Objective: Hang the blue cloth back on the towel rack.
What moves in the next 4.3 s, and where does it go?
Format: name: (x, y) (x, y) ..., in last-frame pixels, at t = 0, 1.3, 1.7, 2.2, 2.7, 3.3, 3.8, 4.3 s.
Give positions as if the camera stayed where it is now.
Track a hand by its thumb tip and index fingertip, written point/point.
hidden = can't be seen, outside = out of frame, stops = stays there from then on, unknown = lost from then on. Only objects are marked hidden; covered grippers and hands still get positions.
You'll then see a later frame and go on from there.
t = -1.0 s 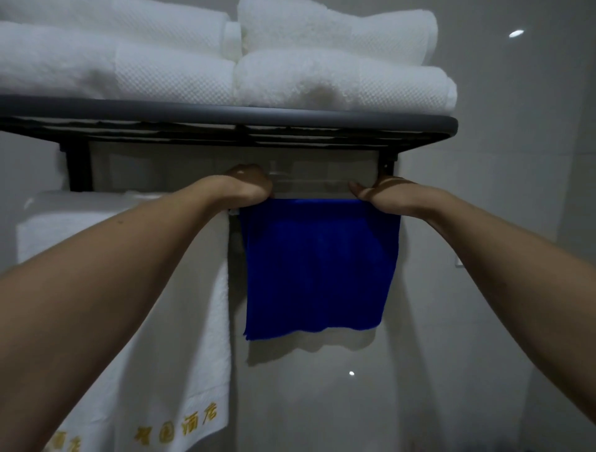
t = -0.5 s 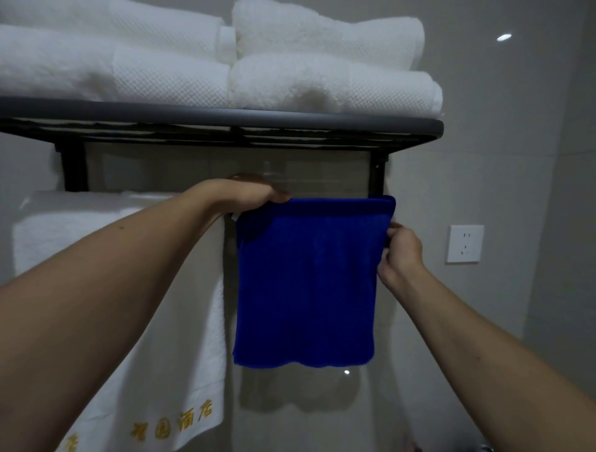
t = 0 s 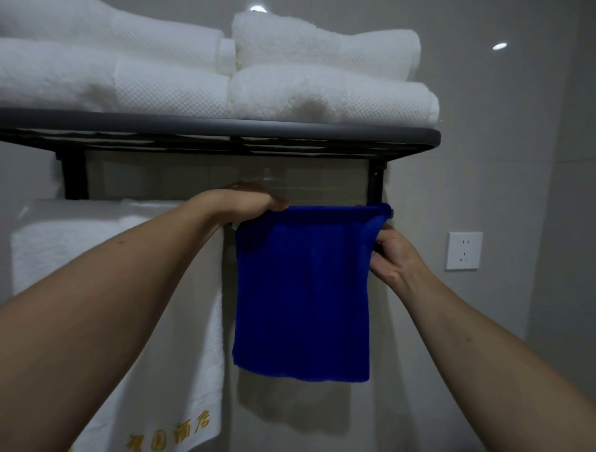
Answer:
blue cloth: (305, 291) (326, 273) (326, 259) (325, 259) (325, 262) (321, 266) stops
left hand: (285, 198)/(281, 211) (263, 249)/(268, 237) (263, 282)/(266, 265) (248, 229)/(259, 251) (237, 221)/(245, 242) (299, 212)/(289, 204) (305, 209)/(281, 220) (294, 223)/(276, 204)
right hand: (356, 234)/(357, 216) (371, 271)/(363, 255) (368, 298)/(362, 280) (393, 241)/(391, 243) (396, 232)/(393, 239) (354, 219)/(358, 203) (346, 207)/(353, 210) (342, 241)/(355, 210)

